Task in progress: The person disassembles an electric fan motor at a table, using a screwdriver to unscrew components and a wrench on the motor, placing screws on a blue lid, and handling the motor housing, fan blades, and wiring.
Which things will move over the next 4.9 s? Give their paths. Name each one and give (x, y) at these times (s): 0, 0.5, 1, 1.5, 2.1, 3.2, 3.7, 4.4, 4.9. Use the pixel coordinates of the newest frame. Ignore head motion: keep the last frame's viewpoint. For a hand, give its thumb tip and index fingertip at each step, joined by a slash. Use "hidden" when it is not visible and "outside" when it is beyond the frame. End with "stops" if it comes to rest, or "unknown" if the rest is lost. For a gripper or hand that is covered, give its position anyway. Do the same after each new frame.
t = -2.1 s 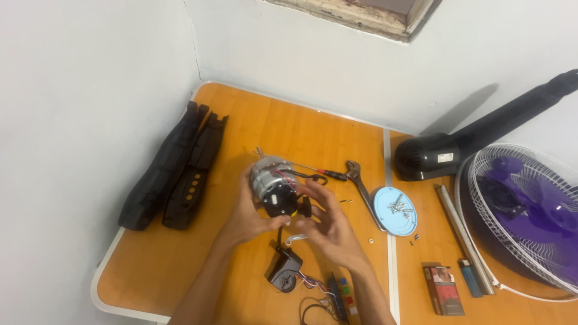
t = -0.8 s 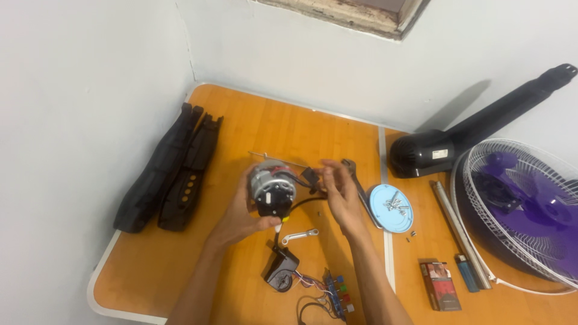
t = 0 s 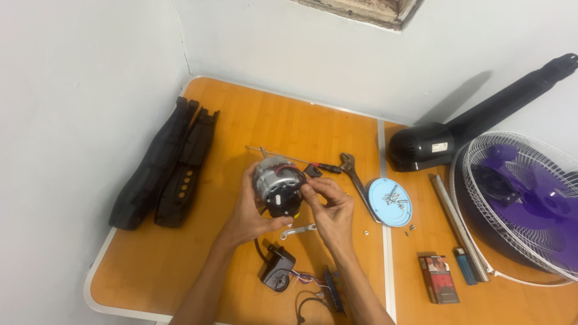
silver electric fan motor with wiring: (279, 185) (279, 188) (273, 186) (277, 188) (278, 188) (270, 182) (270, 181) (295, 174) (298, 176)
small metal washer: (367, 233) (367, 233) (367, 233) (367, 233) (367, 233) (367, 233) (367, 233) (372, 225) (352, 218)
left hand: (288, 220)/(265, 163) (289, 219)/(269, 165) (281, 218)/(266, 164) (287, 225)/(265, 164) (285, 229)/(260, 164) (290, 197)/(254, 162) (292, 193)/(251, 166) (313, 189)/(283, 157) (315, 193)/(286, 159)
right hand: (304, 189)/(303, 181) (305, 189)/(303, 181) (319, 182)/(315, 176) (329, 184)/(338, 174) (300, 220)/(306, 202) (295, 203)/(300, 189) (326, 207)/(325, 190) (378, 218)/(377, 212) (356, 219)/(358, 209)

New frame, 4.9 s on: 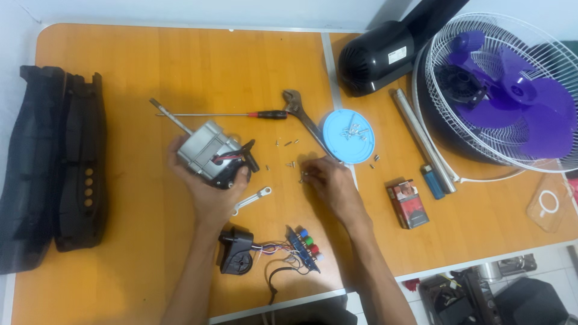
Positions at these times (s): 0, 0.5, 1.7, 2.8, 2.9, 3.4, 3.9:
silver electric fan motor with wiring: (213, 154) (219, 155) (258, 127) stops
metal screw: hidden hidden hidden (354, 131) (355, 131) (370, 131) (369, 132)
left hand: (243, 169)/(188, 136) (249, 169)/(193, 137) (280, 146)/(235, 112) stops
right hand: (307, 178)/(308, 166) (300, 179)/(301, 164) (365, 130)/(369, 125) (362, 127)/(362, 121) (362, 128)/(362, 122) (384, 125)/(382, 120) (385, 131)/(382, 123)

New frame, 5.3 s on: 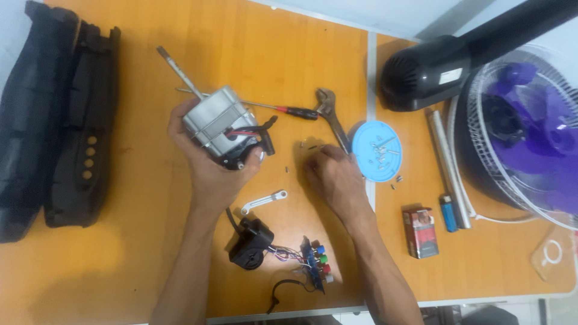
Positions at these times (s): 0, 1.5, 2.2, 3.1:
silver electric fan motor with wiring: (224, 126) (231, 128) (224, 134) (240, 137)
left hand: (256, 149)/(198, 106) (259, 151)/(207, 108) (255, 155)/(198, 114) (267, 158)/(216, 111)
right hand: (309, 167)/(311, 163) (348, 163)/(346, 151) (326, 149)/(328, 143) (337, 184)/(333, 174)

